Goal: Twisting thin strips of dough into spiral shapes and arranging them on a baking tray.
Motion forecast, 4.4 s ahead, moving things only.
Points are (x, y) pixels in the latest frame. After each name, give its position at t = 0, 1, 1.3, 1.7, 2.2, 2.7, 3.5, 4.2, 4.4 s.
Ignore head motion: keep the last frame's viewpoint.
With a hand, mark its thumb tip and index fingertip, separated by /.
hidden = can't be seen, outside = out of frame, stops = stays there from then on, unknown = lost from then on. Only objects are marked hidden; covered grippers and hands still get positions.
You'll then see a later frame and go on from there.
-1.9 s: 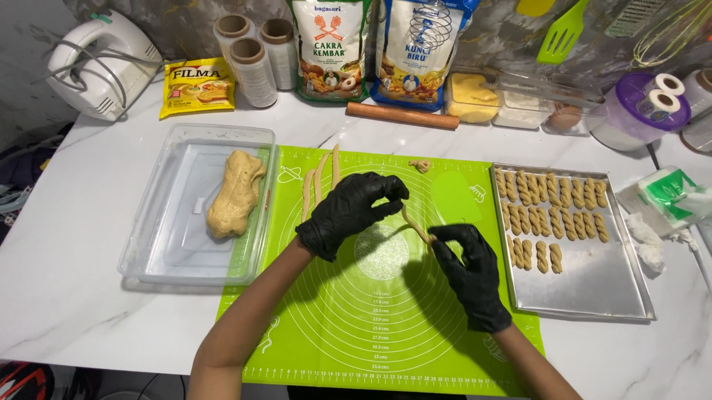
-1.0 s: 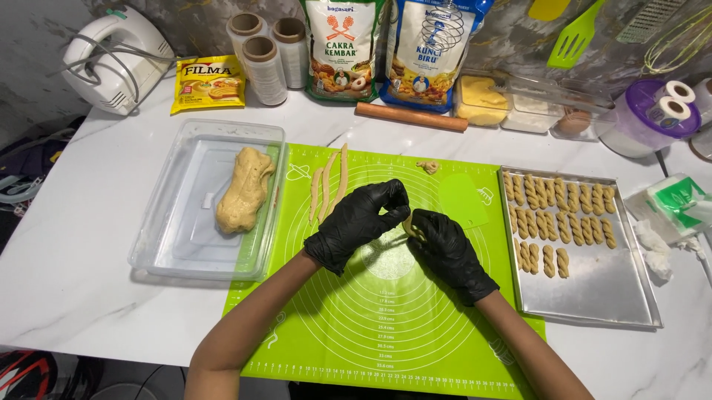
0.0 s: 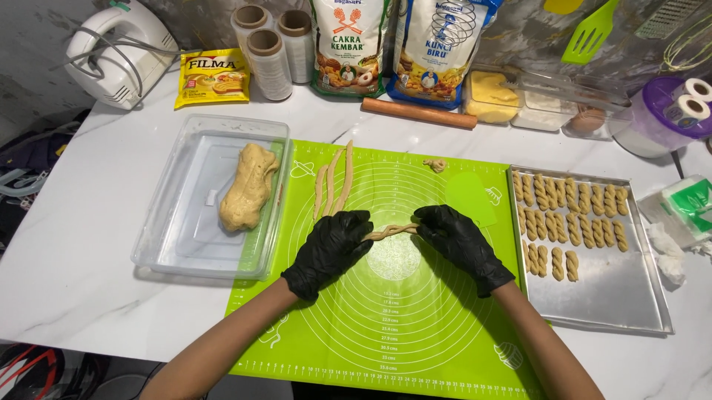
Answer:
twisted dough strip: (393, 231) (398, 234) (393, 237) (396, 241) (393, 241) (395, 245) stops
left hand: (370, 244)/(375, 228) (369, 243)/(371, 230) (359, 250)/(358, 230) (359, 253)/(367, 237) (352, 256)/(360, 240) (370, 261)/(364, 232) (368, 249)/(368, 228) (366, 263)/(356, 224) (363, 267)/(358, 230)
right hand: (419, 231)/(417, 215) (430, 235)/(423, 224) (429, 238)/(419, 227) (430, 239)/(423, 228) (431, 241)/(430, 233) (430, 238)/(430, 232) (429, 245)/(425, 231) (443, 228)/(444, 217) (470, 211)/(480, 198)

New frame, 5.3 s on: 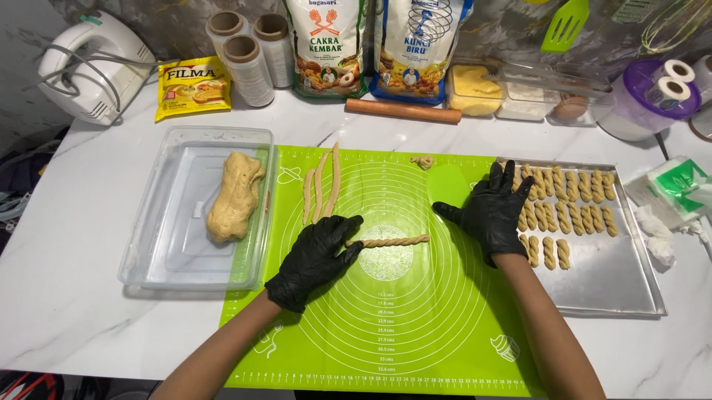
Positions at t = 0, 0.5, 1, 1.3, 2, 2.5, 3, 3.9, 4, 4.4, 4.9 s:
twisted dough strip: (389, 241) (393, 242) (393, 242) (393, 242) (379, 245) (379, 242) (388, 244) (377, 244) (375, 244) (392, 244) (392, 244)
green plastic dough scraper: (448, 189) (448, 189) (464, 192) (475, 199) (397, 231) (383, 203) (389, 177) (348, 198) (352, 185) (387, 165) (461, 203)
left hand: (362, 252)/(362, 226) (427, 177)/(425, 182) (448, 175)/(442, 177) (440, 187)/(441, 174) (360, 257)/(360, 235) (352, 246)/(353, 236) (354, 251)/(354, 231) (357, 251)/(350, 226) (355, 254)/(349, 229) (351, 259)/(351, 234) (360, 245)/(351, 232)
right hand: (436, 211)/(482, 185) (454, 220)/(481, 206) (454, 218)/(486, 187) (462, 205)/(473, 182) (396, 234)/(411, 188) (380, 212)/(391, 173) (382, 186)/(396, 144) (352, 217)/(351, 170) (355, 204)/(356, 161) (378, 175)/(399, 141) (481, 225)/(483, 185)

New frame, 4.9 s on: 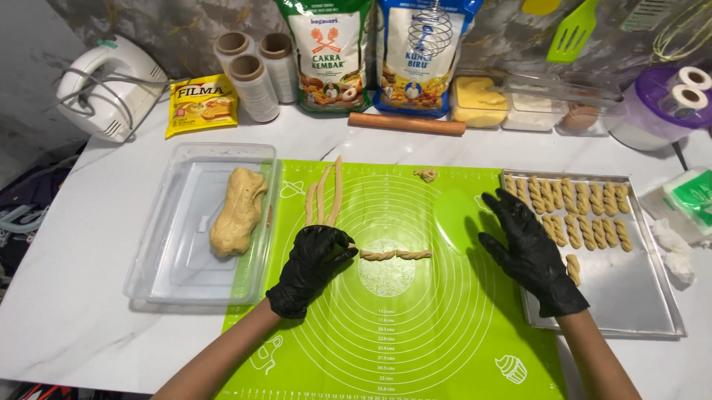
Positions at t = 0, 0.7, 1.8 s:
twisted dough strip: (393, 256) (393, 256) (417, 252)
left hand: (360, 257)/(351, 244) (434, 179)/(430, 174) (409, 250)/(403, 224)
right hand: (482, 237)/(483, 196) (502, 240)/(493, 216) (435, 251)/(433, 238)

